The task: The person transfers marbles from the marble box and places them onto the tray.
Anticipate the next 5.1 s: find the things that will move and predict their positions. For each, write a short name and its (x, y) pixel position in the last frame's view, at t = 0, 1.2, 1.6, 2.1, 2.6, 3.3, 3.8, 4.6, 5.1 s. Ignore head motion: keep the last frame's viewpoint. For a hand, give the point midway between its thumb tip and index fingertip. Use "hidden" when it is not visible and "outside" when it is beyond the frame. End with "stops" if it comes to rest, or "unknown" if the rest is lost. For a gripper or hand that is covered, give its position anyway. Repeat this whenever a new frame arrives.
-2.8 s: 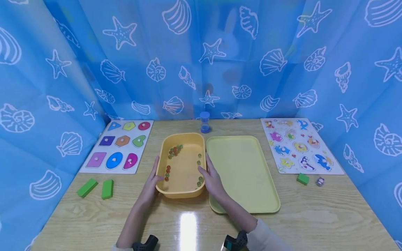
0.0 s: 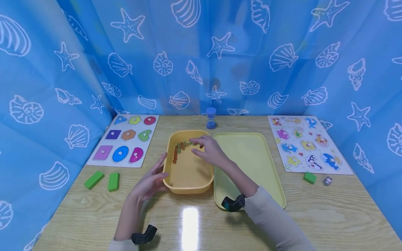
red glass marble: (175, 162) (174, 163) (180, 152) (227, 140) (223, 140) (213, 141) stops
red glass marble: hidden hidden (174, 165) (174, 165) (174, 165) (174, 165) (176, 168) (231, 139) (230, 137)
right hand: (194, 144) (179, 163) (186, 151) (228, 139) (222, 136) (180, 166) (181, 166) (232, 138) (209, 132)

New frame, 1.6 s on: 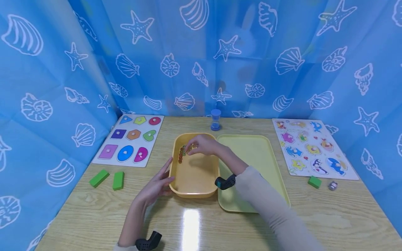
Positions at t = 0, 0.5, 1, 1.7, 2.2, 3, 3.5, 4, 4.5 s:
red glass marble: (187, 152) (233, 142) (231, 142) (224, 142) stops
red glass marble: (180, 162) (180, 162) (180, 162) (180, 162) (182, 168) (236, 141) stops
right hand: (191, 152) (233, 141) (227, 138) (184, 167) (186, 167) (236, 140) (213, 134) (189, 151) (189, 154)

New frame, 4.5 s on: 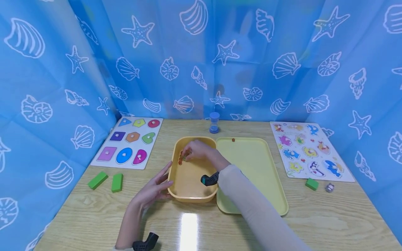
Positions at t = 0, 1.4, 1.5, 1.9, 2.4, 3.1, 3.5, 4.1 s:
green glass marble: (184, 155) hidden hidden (239, 140) stops
red glass marble: (180, 162) (180, 162) (180, 162) (180, 162) (180, 162) (230, 140) (240, 141) (238, 140)
right hand: (188, 156) (220, 135) (209, 136) (187, 151) (184, 162) (232, 140) (240, 142) (194, 143)

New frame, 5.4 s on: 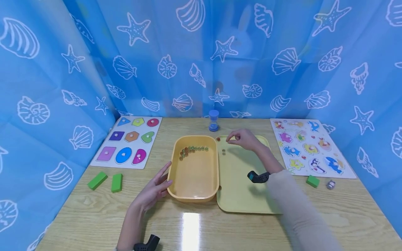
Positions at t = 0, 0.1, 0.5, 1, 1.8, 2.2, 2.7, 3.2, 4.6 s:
red glass marble: (224, 151) (286, 202) stops
green glass marble: hidden (180, 162) (180, 162) (180, 162) (201, 148) (239, 150) (243, 152) stops
right hand: (228, 141) (234, 142) (226, 141) (184, 160) (206, 147) (240, 149) (227, 141) (188, 149) (243, 155)

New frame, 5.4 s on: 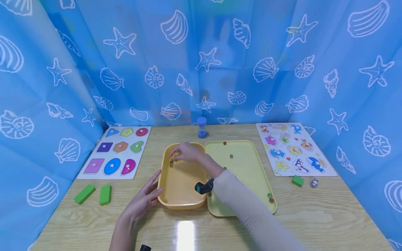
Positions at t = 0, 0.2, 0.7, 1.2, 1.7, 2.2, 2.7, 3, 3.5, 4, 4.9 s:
red glass marble: hidden hidden hidden (172, 162) (172, 162) (197, 146) (232, 161) (232, 162) (231, 165) hidden hidden
green glass marble: hidden hidden hidden hidden hidden hidden hidden hidden (171, 163) (171, 163) (204, 150)
right hand: (176, 156) (174, 162) (177, 169) (176, 162) (176, 162) (200, 146) (233, 160) (231, 157) (201, 147) (176, 160) (206, 150)

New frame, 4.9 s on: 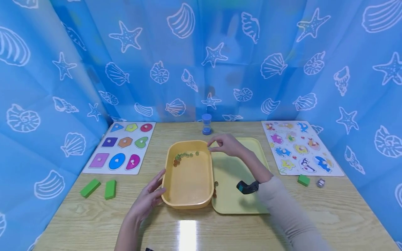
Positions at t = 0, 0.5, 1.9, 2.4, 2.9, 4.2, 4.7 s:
green glass marble: (209, 148) (232, 159) hidden (214, 177) (214, 177) hidden hidden
red glass marble: hidden hidden (175, 167) (224, 154) (236, 161) hidden hidden
red glass marble: hidden hidden hidden (174, 172) (174, 172) (195, 163) (240, 160)
right hand: (211, 148) (233, 159) (180, 165) (225, 153) (228, 155) (199, 163) (240, 160)

